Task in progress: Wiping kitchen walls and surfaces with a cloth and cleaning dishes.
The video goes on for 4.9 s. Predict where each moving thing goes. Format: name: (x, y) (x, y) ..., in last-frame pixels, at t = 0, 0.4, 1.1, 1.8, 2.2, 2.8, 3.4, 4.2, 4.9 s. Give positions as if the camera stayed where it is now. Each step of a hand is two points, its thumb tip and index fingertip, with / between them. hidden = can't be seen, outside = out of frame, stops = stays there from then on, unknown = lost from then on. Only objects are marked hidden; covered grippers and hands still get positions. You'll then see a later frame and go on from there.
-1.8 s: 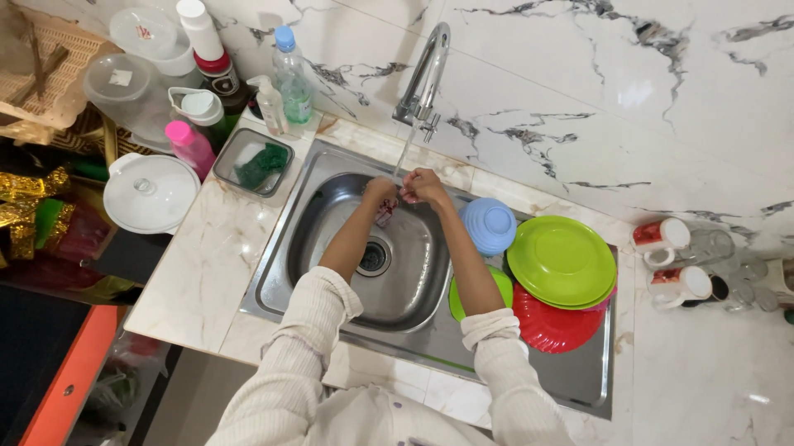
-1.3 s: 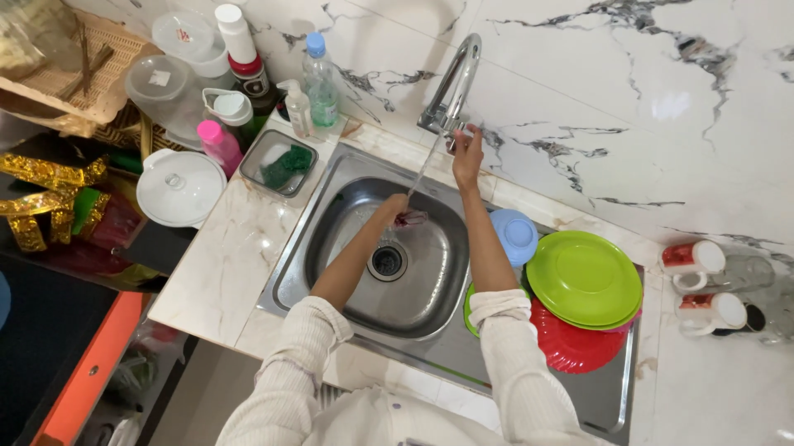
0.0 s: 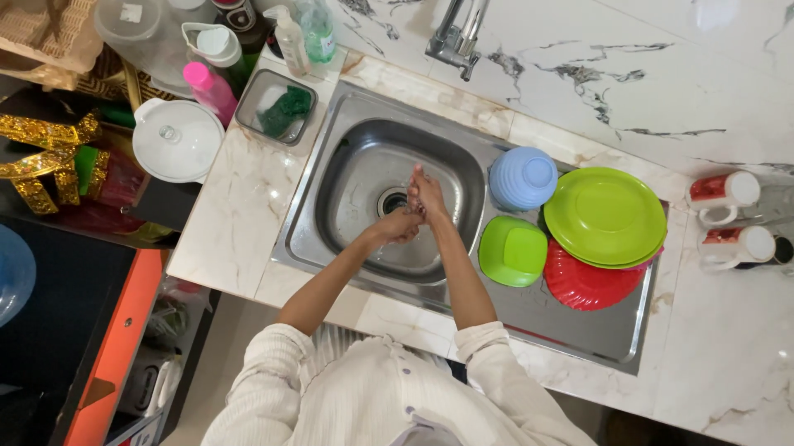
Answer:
red checked cloth: (416, 213) (412, 211) (404, 207) (411, 108) (421, 98) stops
left hand: (424, 218)/(419, 224) (414, 235)/(408, 239) (389, 215)/(392, 199) (387, 208)/(387, 194) (383, 218)/(382, 216) (383, 250)/(405, 212) (416, 255)/(423, 224) (552, 354)/(565, 322) outside
right hand: (416, 164)/(410, 181) (408, 193)/(405, 206) (399, 196)/(406, 190) (442, 110)/(459, 98) (424, 233)/(423, 225) (424, 263)/(432, 250) (442, 282)/(453, 270) (546, 371)/(566, 361) outside

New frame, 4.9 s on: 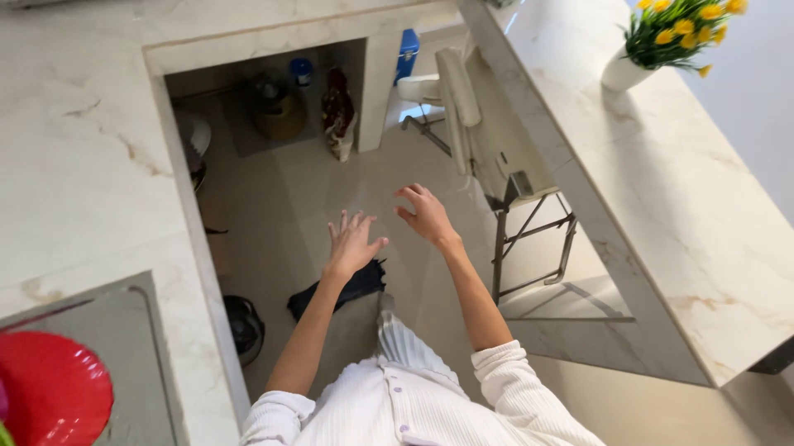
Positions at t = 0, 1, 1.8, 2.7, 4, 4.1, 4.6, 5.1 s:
grey-green striped cloth: hidden outside (381, 60) (279, 275) (70, 256) (57, 253) (24, 240) outside
round lime green plate: outside outside outside outside (30, 345) (26, 347) (19, 355) outside
left hand: (385, 242)/(372, 217) (458, 69)/(450, 55) (362, 83)/(375, 94) (292, 270)/(252, 266) (47, 349)/(69, 403) (54, 348)/(68, 401) (56, 365)/(51, 374) outside
right hand: (395, 209)/(395, 194) (475, 24)/outside (374, 79)/(369, 90) (257, 250)/(249, 245) (100, 238)/(94, 238) (87, 240)/(81, 240) (51, 232)/(44, 232) outside

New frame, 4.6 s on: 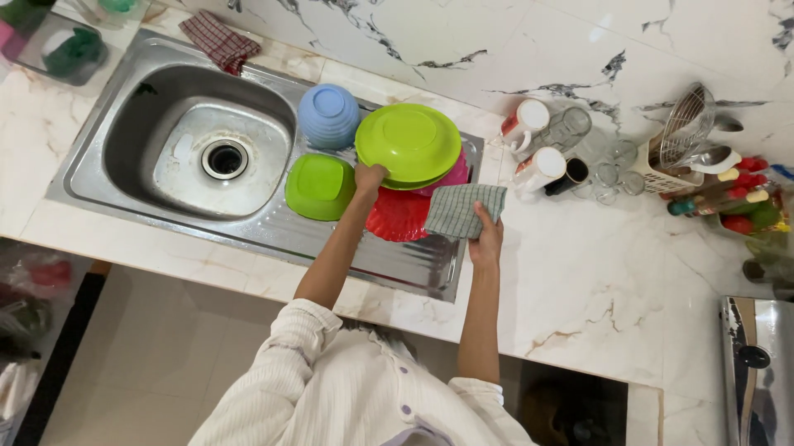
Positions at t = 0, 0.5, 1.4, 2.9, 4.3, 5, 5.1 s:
grey-green striped cloth: (463, 209) (481, 162) (347, 138) (320, 129) (389, 190) (354, 179) (377, 173)
round lime green plate: (407, 142) (394, 125) (327, 136) (232, 114) (322, 111) (365, 181) (351, 174)
left hand: (384, 167)/(381, 160) (369, 136)/(365, 124) (292, 140)/(311, 130) (182, 114)/(221, 114) (281, 95)/(305, 96) (337, 192)/(345, 189) (326, 190)/(336, 185)
right hand: (477, 204)/(481, 196) (481, 163)/(498, 149) (327, 142)/(331, 112) (292, 135)/(305, 103) (367, 173)/(397, 164) (332, 191)/(361, 144) (344, 197)/(363, 145)

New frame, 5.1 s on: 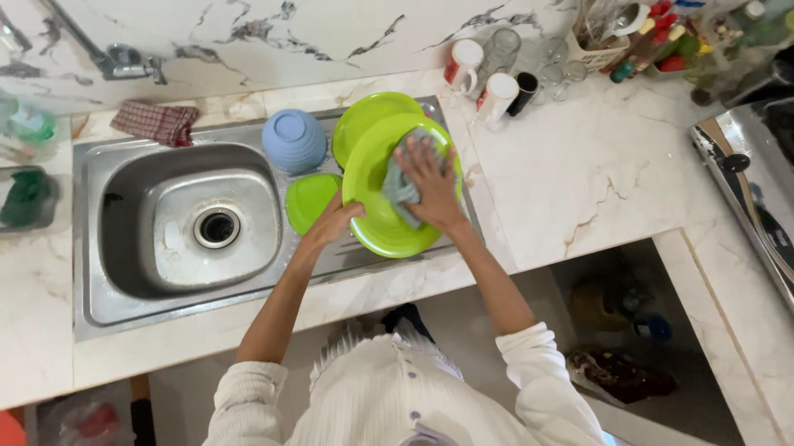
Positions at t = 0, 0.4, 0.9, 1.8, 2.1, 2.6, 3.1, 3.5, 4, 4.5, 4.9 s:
grey-green striped cloth: (411, 176) (378, 185) (431, 103) (386, 139) (385, 140) (430, 99) (521, 121) (495, 130) (540, 212) (572, 237) (569, 235)
round lime green plate: (401, 186) (414, 208) (411, 182) (366, 130) (357, 145) (362, 126) (444, 125) (486, 174) (530, 176) (544, 199) (553, 198)
left hand: (365, 213)/(368, 204) (376, 223)/(382, 203) (376, 221)/(374, 193) (326, 165)/(326, 162) (314, 171)/(317, 174) (321, 166)/(323, 166) (409, 152)/(408, 153) (448, 167)/(452, 165) (512, 177)/(507, 169) (526, 217)/(515, 209) (479, 196)/(461, 194)
right hand: (389, 210)/(389, 157) (364, 185)/(360, 170) (422, 98)/(431, 97) (349, 151)/(388, 108) (355, 159)/(371, 111) (396, 129)/(413, 76) (498, 128)/(537, 90) (476, 167)/(478, 118) (524, 234)/(529, 195) (564, 237)/(551, 220) (562, 236)/(548, 219)

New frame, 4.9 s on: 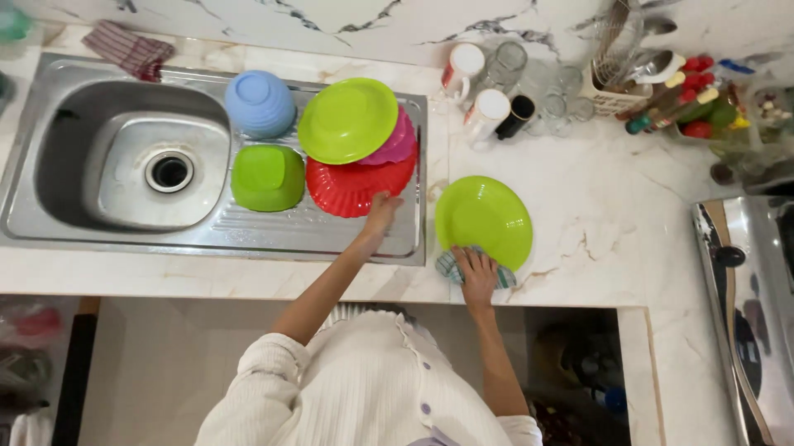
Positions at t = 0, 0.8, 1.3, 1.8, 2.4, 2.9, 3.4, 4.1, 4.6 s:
grey-green striped cloth: (473, 268) (473, 265) (449, 205) (178, 105) (77, 108) (82, 82) (114, 133) (178, 90) (181, 115)
round lime green plate: (347, 120) (347, 125) (322, 122) (199, 138) (161, 105) (138, 117) (120, 69) (156, 78) (162, 93)
left hand: (403, 203)/(393, 197) (338, 156)/(335, 150) (274, 158)/(278, 151) (129, 144)/(147, 132) (51, 128)/(87, 138) (20, 116)/(73, 129) outside/(40, 87) (16, 103)/(64, 84) (14, 111)/(75, 110)
right hand: (467, 267)/(455, 245) (469, 266)/(467, 246) (451, 197)/(456, 183) (144, 93)/(162, 34) (38, 131)/(31, 87) (52, 74)/(68, 44) (84, 157)/(78, 119) (143, 120)/(132, 79) (154, 154)/(145, 110)

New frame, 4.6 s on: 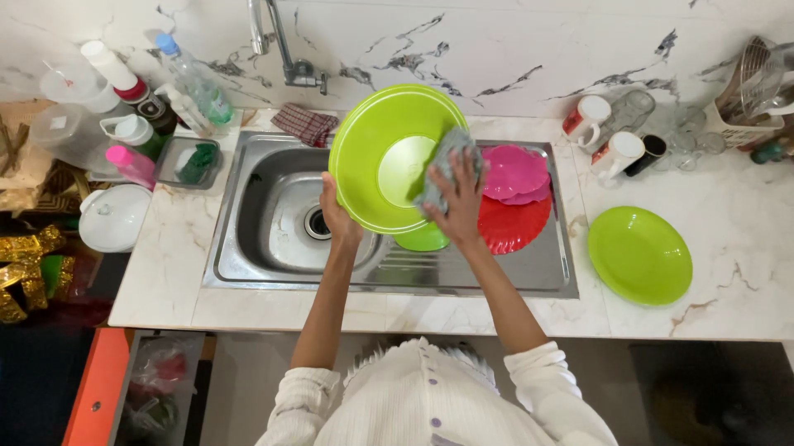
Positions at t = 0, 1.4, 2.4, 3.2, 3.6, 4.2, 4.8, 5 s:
grey-green striped cloth: (448, 171) (439, 189) (480, 159) (481, 150) (446, 170) (472, 188) (567, 129) (588, 174)
round lime green plate: (398, 159) (395, 115) (433, 181) (427, 184) (439, 220) (433, 164) (514, 176) (561, 143)
left hand: (325, 179)/(355, 175) (335, 172)/(352, 151) (399, 202)/(398, 187) (391, 213)/(394, 199) (395, 221)/(400, 206) (411, 205)/(407, 196) (481, 165)/(473, 147) (513, 157)/(499, 142)
right hand: (418, 204)/(424, 170) (443, 165)/(447, 158) (442, 191)/(439, 153) (449, 181)/(467, 136) (423, 195)/(421, 147) (477, 163)/(493, 159) (539, 147)/(577, 102) (562, 167)/(622, 149)

